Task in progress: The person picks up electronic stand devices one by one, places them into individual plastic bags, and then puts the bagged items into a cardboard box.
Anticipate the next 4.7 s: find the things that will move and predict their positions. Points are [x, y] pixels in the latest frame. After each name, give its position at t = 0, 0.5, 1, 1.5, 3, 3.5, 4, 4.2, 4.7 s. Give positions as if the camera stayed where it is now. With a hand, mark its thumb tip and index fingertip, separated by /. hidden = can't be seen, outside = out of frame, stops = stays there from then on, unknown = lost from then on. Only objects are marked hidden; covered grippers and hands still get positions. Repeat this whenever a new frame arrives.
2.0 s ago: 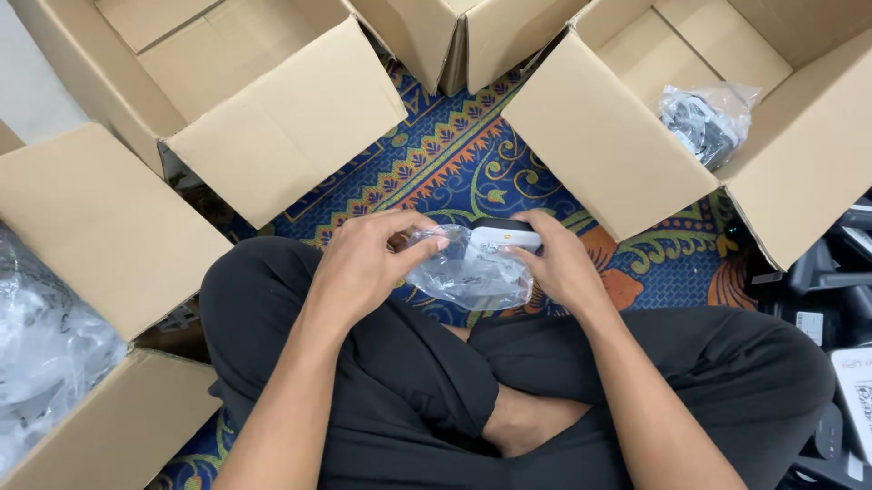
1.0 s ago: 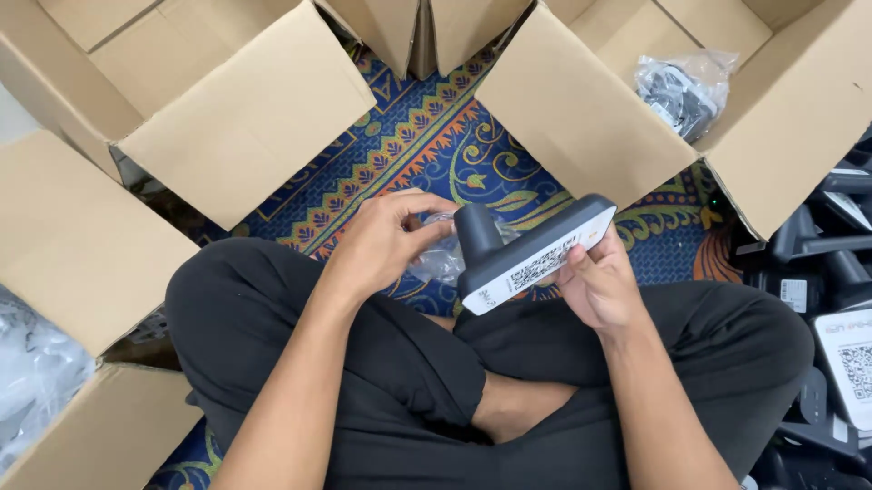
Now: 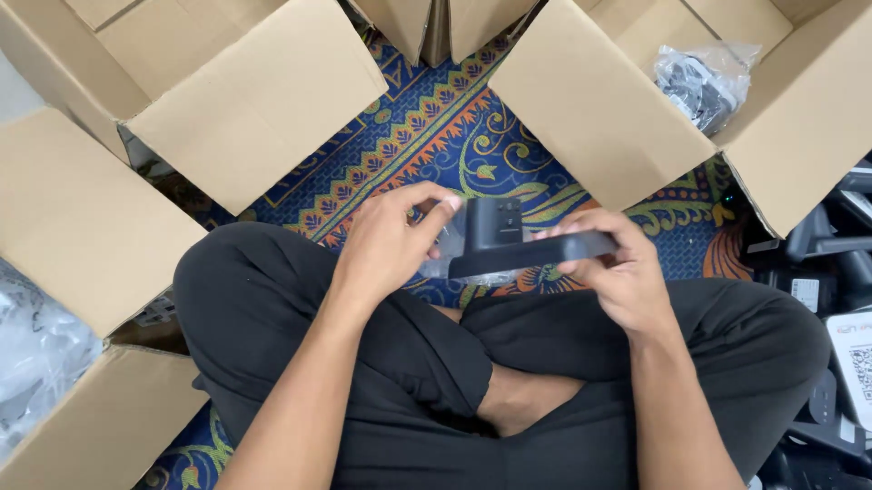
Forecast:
black QR code stand with white face: [525, 248] [526, 260] [538, 246] [550, 231] [539, 212] [516, 235] [487, 243] stops
clear plastic bag: [450, 252] [455, 256] [480, 229] [490, 204] [490, 182] [483, 213] [482, 236] [491, 232] [498, 229]
left hand: [453, 204]/[453, 202] [466, 195]/[468, 199] [475, 198]/[486, 200] [476, 229]/[482, 197] [461, 220]/[462, 253] [481, 234]/[481, 264] [464, 222]/[455, 258] [456, 216]/[451, 255] [456, 221]/[450, 257]
right hand: [562, 262]/[579, 228] [566, 273]/[576, 238] [573, 255]/[582, 220] [583, 232]/[599, 200] [562, 240]/[598, 214] [515, 255]/[527, 220] [513, 260]/[513, 237] [535, 243]/[540, 223] [538, 236]/[548, 209]

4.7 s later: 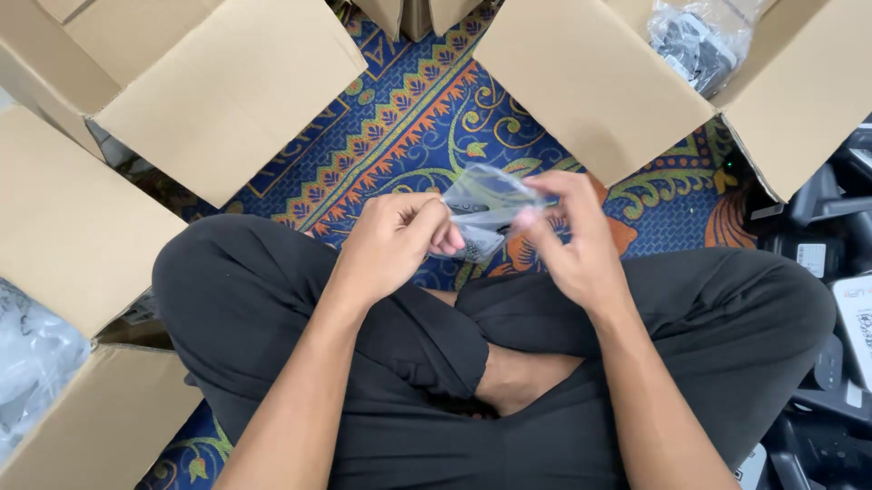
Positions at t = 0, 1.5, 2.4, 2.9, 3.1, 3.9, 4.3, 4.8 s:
black QR code stand with white face: [477, 229] [467, 239] [495, 220] [702, 82] outside [667, 13] [654, 15] [647, 23]
clear plastic bag: [484, 212] [475, 220] [498, 214] [711, 73] outside [671, 8] [657, 14] [650, 23]
left hand: [439, 207]/[436, 244] [445, 189]/[441, 165] [491, 228]/[463, 200] [653, 80]/[673, 11] outside outside outside outside
right hand: [527, 217]/[536, 189] [530, 194]/[561, 163] [512, 235]/[520, 211] [732, 95]/[791, 16] outside [663, 13]/outside [660, 28]/[679, 2] outside

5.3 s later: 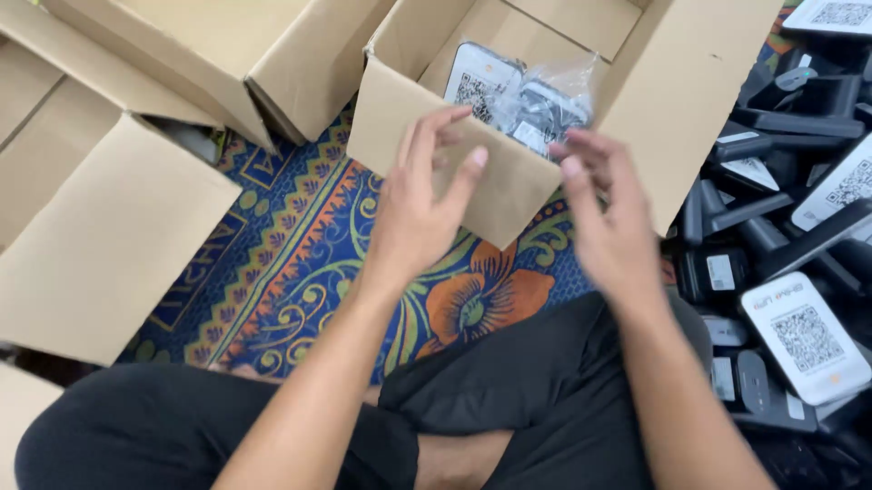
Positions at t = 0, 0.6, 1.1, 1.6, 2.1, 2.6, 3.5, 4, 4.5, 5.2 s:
black QR code stand with white face: [805, 338] [805, 338] [805, 338] [805, 338] [819, 328] outside [466, 299] [354, 305] [369, 293] [369, 292]
left hand: [478, 149]/[464, 105] [419, 304]/[397, 253] [461, 311]/[444, 257] [768, 363]/[763, 306] [780, 313]/[764, 268] [824, 307]/[809, 268] [416, 339]/[412, 289] [328, 325]/[313, 293] [336, 306]/[322, 274] [313, 306]/[280, 260]
right hand: [567, 162]/[569, 135] [461, 296]/[464, 248] [526, 315]/[538, 261] [815, 392]/[837, 360] [841, 390]/[846, 381] outside [506, 272]/[509, 219] [377, 296]/[374, 256] [390, 300]/[387, 276] [375, 291]/[384, 243]

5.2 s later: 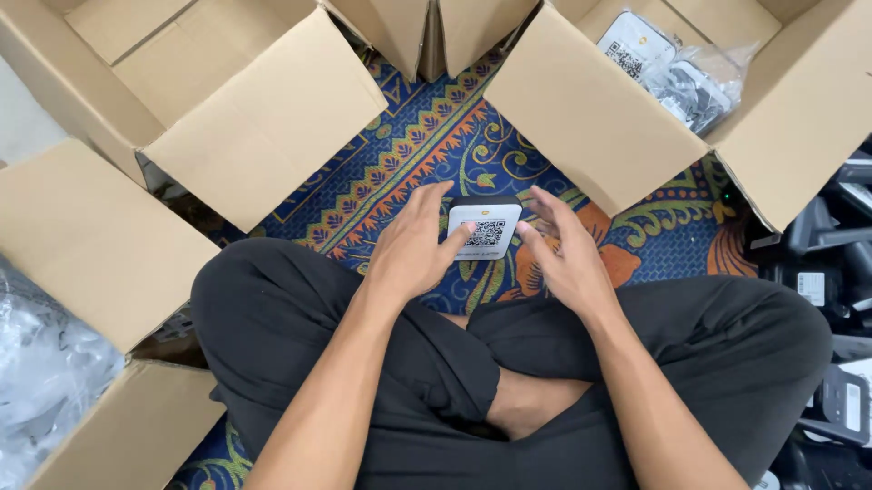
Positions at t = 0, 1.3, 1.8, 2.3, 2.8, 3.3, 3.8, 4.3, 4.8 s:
black QR code stand with white face: [482, 229] [482, 229] [482, 229] [482, 229] [482, 229] [482, 229] [482, 229] [482, 229] [528, 238]
clear plastic bag: hidden hidden outside [156, 337] [420, 301] [430, 262] [426, 286] [357, 269] [451, 267]
left hand: [467, 228]/[441, 182] outside outside [69, 468]/[91, 427] [330, 338]/[330, 328] [395, 291]/[395, 316] [432, 357]/[380, 296] [348, 262]/[332, 241] [446, 235]/[434, 223]
right hand: [520, 229]/[532, 190] outside [10, 485]/outside [211, 358]/[207, 279] [488, 279]/[484, 249] [463, 362]/[496, 278] [486, 311]/[482, 293] [472, 243]/[502, 176] [534, 247]/[557, 223]

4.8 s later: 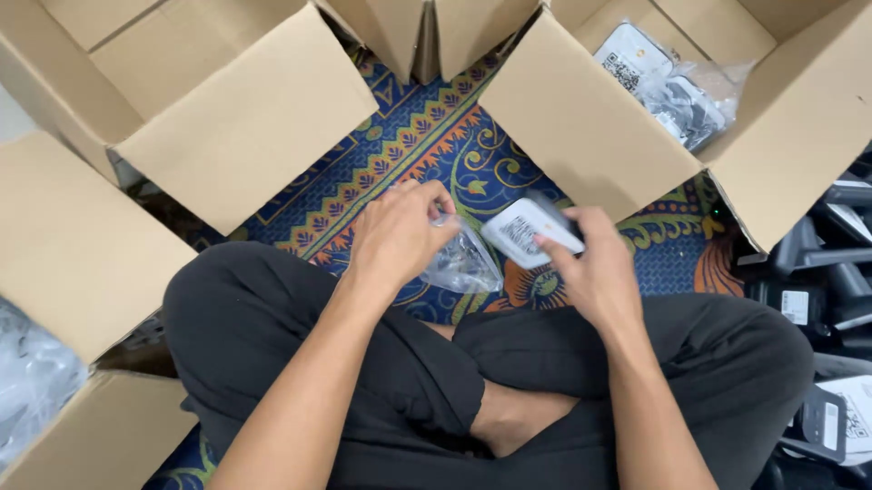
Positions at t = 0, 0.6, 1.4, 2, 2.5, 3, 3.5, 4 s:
black QR code stand with white face: [531, 231] [495, 303] [557, 231] [547, 302] [571, 325] [529, 367] [514, 306] [495, 283]
clear plastic bag: [456, 256] [470, 249] [474, 255] [491, 243] [495, 246] [482, 241] [470, 190] [487, 177]
left hand: [454, 224]/[442, 211] [461, 217]/[450, 209] [447, 242]/[440, 222] [469, 204]/[465, 196] [463, 194]/[468, 181] [507, 230]/[476, 226] [490, 234]/[481, 232] [479, 213]/[466, 209]
right hand: [540, 240]/[563, 217] [535, 298]/[528, 270] [587, 241]/[583, 211] [582, 246]/[555, 224] [594, 264]/[572, 195] [503, 301]/[505, 224] [522, 248]/[523, 255] [536, 239]/[540, 236]

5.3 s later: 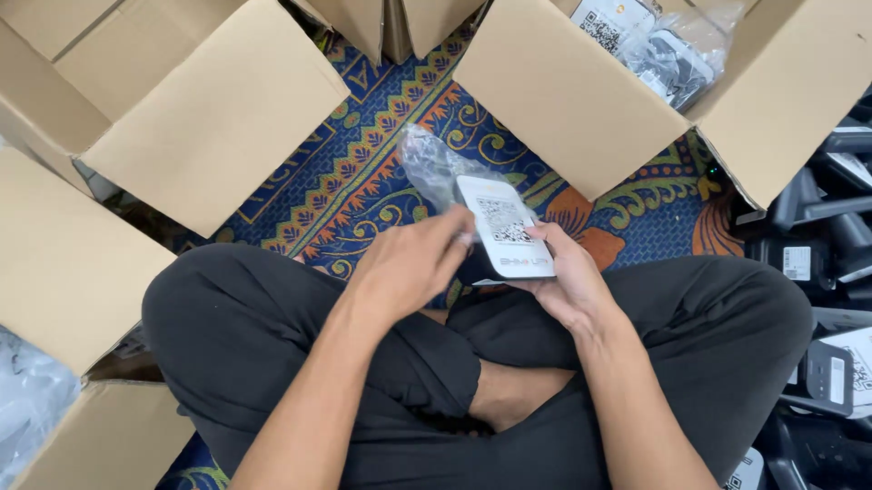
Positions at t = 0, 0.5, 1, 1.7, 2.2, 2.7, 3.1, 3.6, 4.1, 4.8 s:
black QR code stand with white face: [501, 229] [489, 229] [481, 233] [487, 249] [488, 225] [489, 227] [493, 229] [489, 232] [483, 218] [482, 223]
clear plastic bag: [436, 174] [430, 189] [457, 201] [473, 212] [485, 208] [486, 215] [490, 219] [486, 225] [475, 210] [476, 212]
left hand: [470, 245]/[469, 229] [450, 223]/[439, 205] [441, 225]/[434, 211] [451, 253]/[434, 222] [457, 254]/[441, 200] [459, 265]/[444, 193] [469, 261]/[445, 196] [472, 254]/[444, 201] [456, 242]/[442, 180] [457, 251]/[444, 186]
right hand: [535, 226]/[518, 222] [537, 219]/[510, 225] [523, 222]/[518, 232] [524, 236]/[536, 225] [523, 229]/[525, 226] [524, 234]/[522, 220] [535, 249]/[522, 214] [532, 248]/[534, 231] [520, 238]/[530, 217] [520, 234]/[526, 233]

